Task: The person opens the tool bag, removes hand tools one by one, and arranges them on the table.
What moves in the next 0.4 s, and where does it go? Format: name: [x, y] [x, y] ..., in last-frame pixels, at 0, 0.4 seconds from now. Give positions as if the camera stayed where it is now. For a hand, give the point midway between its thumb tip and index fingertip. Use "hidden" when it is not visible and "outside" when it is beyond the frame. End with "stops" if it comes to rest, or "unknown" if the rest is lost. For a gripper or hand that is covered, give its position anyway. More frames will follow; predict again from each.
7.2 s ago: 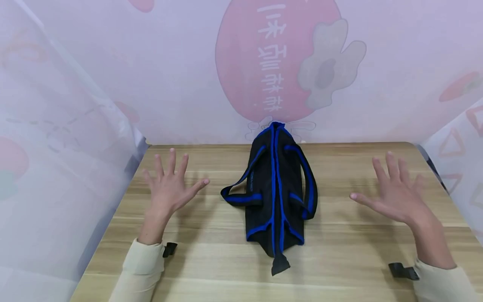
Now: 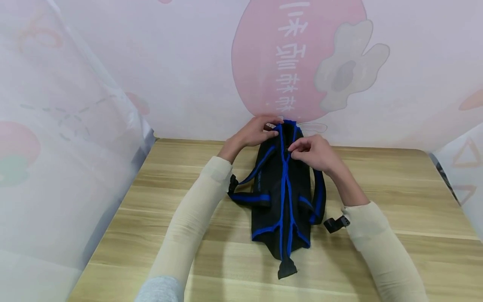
right hand: [281, 154] [281, 165]

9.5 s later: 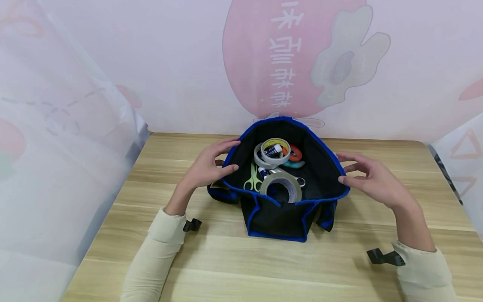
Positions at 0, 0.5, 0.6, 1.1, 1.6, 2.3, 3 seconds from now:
left hand: [231, 155] [232, 153] [233, 154] [224, 161] [235, 171] [231, 157] [234, 147]
right hand: [327, 166] [328, 157] [327, 158] [329, 170] [314, 177] [308, 163] [273, 167]

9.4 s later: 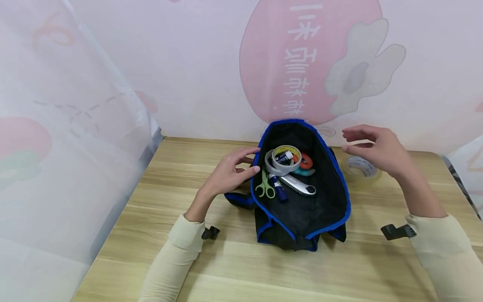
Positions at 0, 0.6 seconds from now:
right hand: [333, 141] [294, 149]

